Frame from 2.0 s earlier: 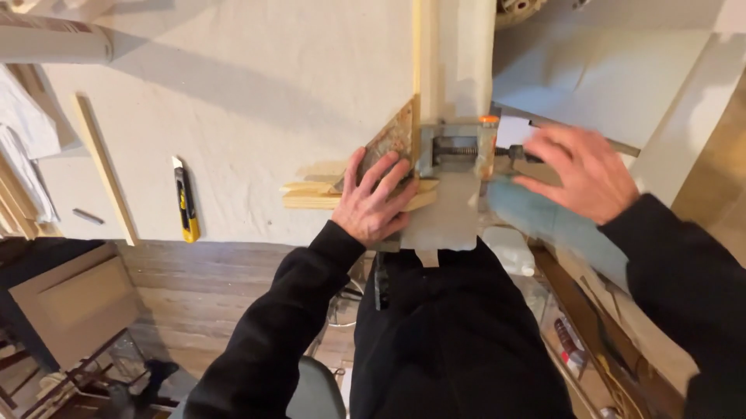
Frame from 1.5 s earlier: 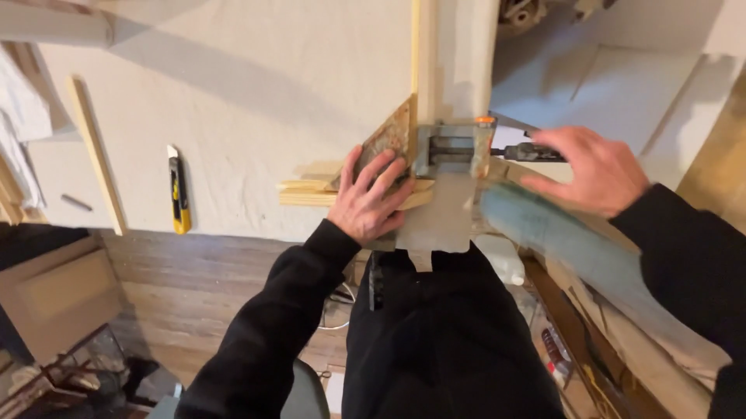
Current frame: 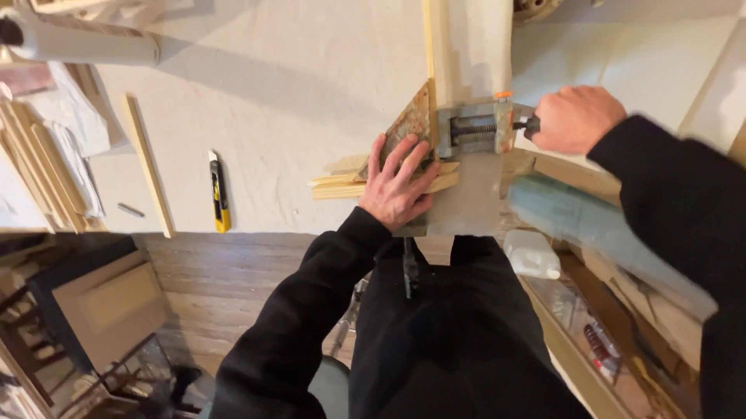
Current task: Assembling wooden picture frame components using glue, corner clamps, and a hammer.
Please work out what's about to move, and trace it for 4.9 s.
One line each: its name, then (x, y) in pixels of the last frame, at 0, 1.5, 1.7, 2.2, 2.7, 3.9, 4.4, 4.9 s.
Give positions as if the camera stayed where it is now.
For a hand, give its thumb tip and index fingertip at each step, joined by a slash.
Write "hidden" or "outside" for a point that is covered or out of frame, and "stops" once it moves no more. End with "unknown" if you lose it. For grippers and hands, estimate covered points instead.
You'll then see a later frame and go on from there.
rusty triangular plate: (411, 125) (389, 106) (389, 106) (389, 106) (389, 106) (389, 106) (389, 106) (398, 92)
L-shaped wooden frame corner: (434, 116) (421, 96) (421, 96) (421, 96) (421, 96) (427, 103) stops
short wooden spacer strip: (371, 189) (376, 168) (375, 164) (361, 172) (363, 171) (371, 171) (382, 175) (376, 182)
left hand: (425, 196)/(433, 165) (331, 157)/(338, 132) (323, 168)/(335, 155) (327, 165)/(337, 154) (327, 163)/(338, 146) (328, 165)/(340, 144) (333, 162)/(347, 141) (382, 178)/(424, 146)
right hand: (538, 125)/(555, 126) (381, 192)/(438, 155) (380, 190)/(436, 153) (385, 191)/(417, 157) (383, 193)/(416, 161) (432, 142)/(446, 143) stops

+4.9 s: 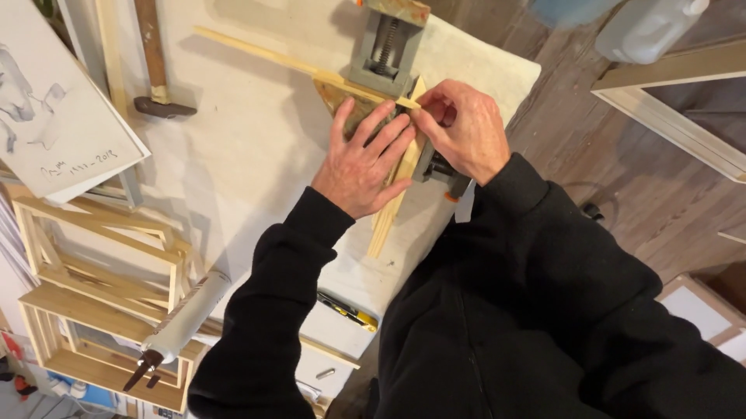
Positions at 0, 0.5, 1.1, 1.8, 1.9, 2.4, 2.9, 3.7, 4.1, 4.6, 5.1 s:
rusty triangular plate: (356, 114) (353, 122) (352, 123) (356, 123) (356, 119) (359, 128) (347, 133) (289, 156) (230, 324) stops
L-shaped wooden frame corner: (387, 98) (385, 106) (380, 108) (386, 110) (384, 108) (385, 115) (371, 122) (295, 145) (248, 305) stops
short wooden spacer strip: (394, 196) (397, 198) (398, 196) (397, 197) (393, 194) (396, 198) (383, 204) (331, 237) (268, 340) stops
black clamp screw handle: hidden hidden (511, 188) (513, 204) (510, 205) (506, 209) (492, 210) (484, 204) (450, 205) (460, 259) (460, 259)
left hand: (409, 184)/(409, 129) (412, 186)/(409, 127) (403, 190)/(404, 128) (403, 192)/(407, 130) (402, 193)/(407, 132) (397, 196)/(403, 138) (398, 198)/(400, 139) (418, 186)/(404, 126) (437, 167)/(407, 123) (409, 171)/(371, 163) (413, 182)/(382, 173)
right hand: (416, 112)/(427, 105) (434, 107)/(425, 107) (499, 161)/(498, 165) (515, 201)/(510, 196) (515, 195)/(504, 211) (493, 219)/(500, 201) (488, 215)/(497, 206) (482, 215)/(502, 223) (448, 229)/(456, 224) (465, 216)/(466, 198) (406, 147)/(422, 130)

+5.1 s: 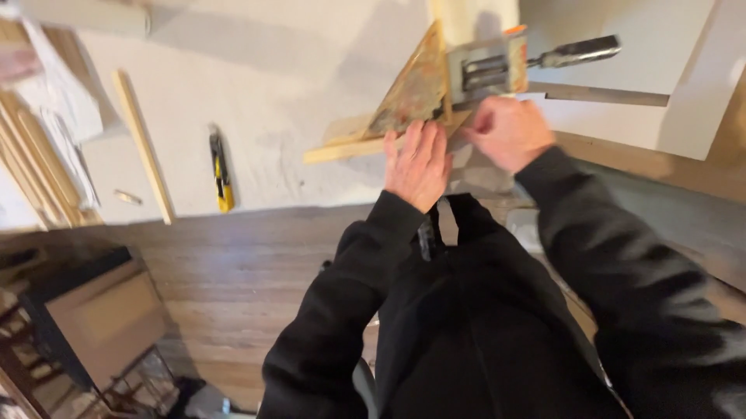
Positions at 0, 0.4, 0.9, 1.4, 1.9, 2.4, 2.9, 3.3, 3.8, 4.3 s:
small nail: hidden (354, 169) (371, 189) (403, 230) (414, 233) (422, 245) (445, 251) (473, 229) hidden hidden
left hand: (445, 158)/(436, 128) (349, 179)/(343, 167) (366, 191)/(367, 186) (388, 235)/(389, 225) (399, 241)/(400, 231) (404, 245)/(413, 239) (436, 246)/(447, 239) (460, 239)/(457, 228) (455, 175)/(452, 165) (459, 168)/(457, 163)
right hand: (464, 130)/(484, 131) (531, 200)/(531, 189) (444, 219)/(442, 204) (412, 233)/(410, 227) (424, 234)/(424, 229) (438, 257)/(444, 245) (456, 258)/(451, 247) (489, 230)/(485, 229) unknown

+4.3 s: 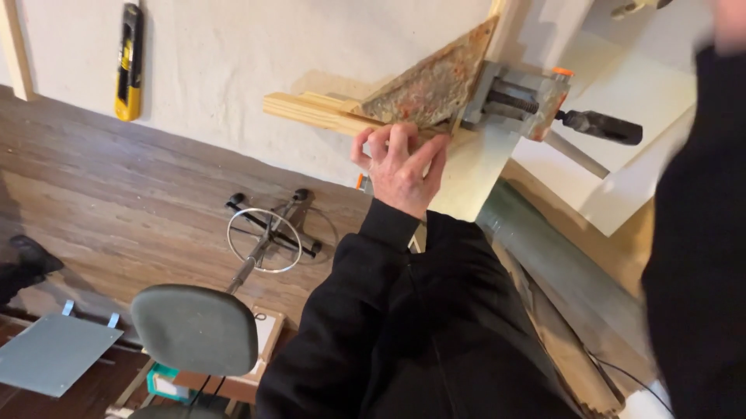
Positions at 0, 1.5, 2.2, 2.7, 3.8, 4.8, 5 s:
wooden-handled hammer: hidden (502, 195) (497, 192) (499, 192) (549, 202) (527, 169) (492, 173)
left hand: (444, 148)/(446, 143) (449, 149)/(444, 151) (451, 147)/(442, 149) (452, 144)/(446, 144) (455, 99)/(446, 37) (447, 120)/(450, 63) (443, 121)/(447, 63)
right hand: outside (506, 253)/(522, 225) (500, 252)/(517, 223) (505, 250)/(523, 222) (534, 280)/(536, 259) (511, 237)/(520, 234) (501, 233)/(512, 228)

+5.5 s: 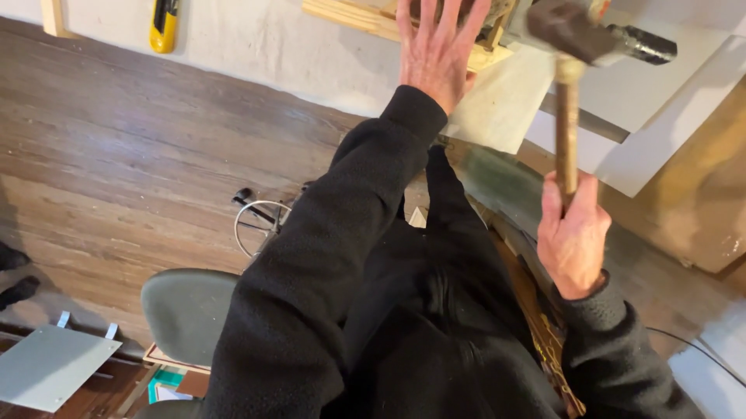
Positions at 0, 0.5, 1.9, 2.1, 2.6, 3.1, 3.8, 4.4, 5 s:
wooden-handled hammer: (568, 107) (520, 112) hidden hidden hidden hidden hidden hidden hidden
black clamp screw handle: (642, 45) (642, 45) (642, 45) (642, 45) (707, 45) (724, 22) outside outside hidden
black clamp screw handle: hidden hidden (417, 202) (412, 204) (410, 193) (417, 193) (417, 196) (420, 199) (455, 182)
left hand: (469, 63)/outside (461, 64)/outside (436, 201)/(398, 177) (438, 200)/(411, 195) (422, 181)/(413, 193) (433, 198)/(416, 193) (401, 187)/(422, 207) (407, 198)/(413, 193) (478, 59)/outside
right hand: (546, 180)/(554, 181) (536, 175)/(546, 175) outside outside (596, 93)/(632, 94) (652, 46)/(622, 91) (666, 67)/(669, 42) (648, 79)/(664, 52) (693, 46)/(741, 14)

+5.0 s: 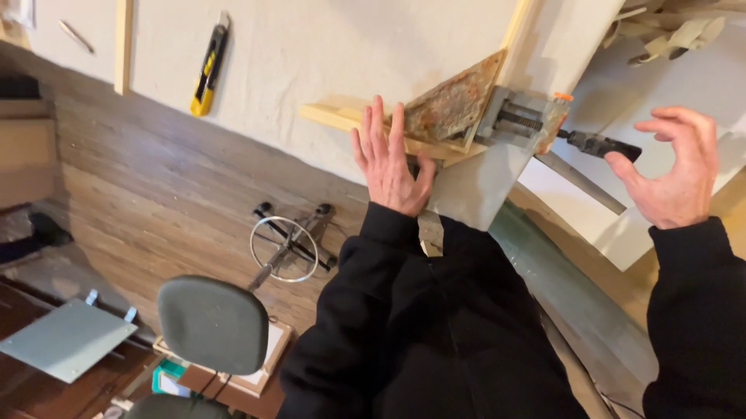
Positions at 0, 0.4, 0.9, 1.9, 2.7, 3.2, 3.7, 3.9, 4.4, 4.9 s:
rusty triangular plate: (455, 102) (452, 96) (376, 26) (476, 16) stops
L-shaped wooden frame corner: (478, 121) (478, 121) (451, 84) (291, 189) (350, 237) (422, 263) (466, 266) (492, 286) (542, 316) (543, 318)
black clamp screw handle: (401, 255) (416, 252) (449, 245) (449, 245) (449, 245) (449, 245) (449, 245) (449, 245) hidden hidden
left hand: (430, 157)/(394, 110) (451, 133)/(423, 67) (387, 74)/(354, 13) (314, 192)/(293, 126) (352, 224)/(345, 158) (374, 249)/(397, 192) (398, 248)/(418, 196) (410, 264)/(441, 221) (442, 320)/(503, 297) (443, 313)/(502, 295)
right hand: (615, 157)/(647, 140) (586, 109)/(600, 99) (466, 13)/(483, 6) (384, 186)/(417, 132) (416, 322)/(477, 154) outside (506, 389)/(659, 254) (580, 383)/(648, 103) (539, 382)/(474, 95) (533, 358)/(558, 113)

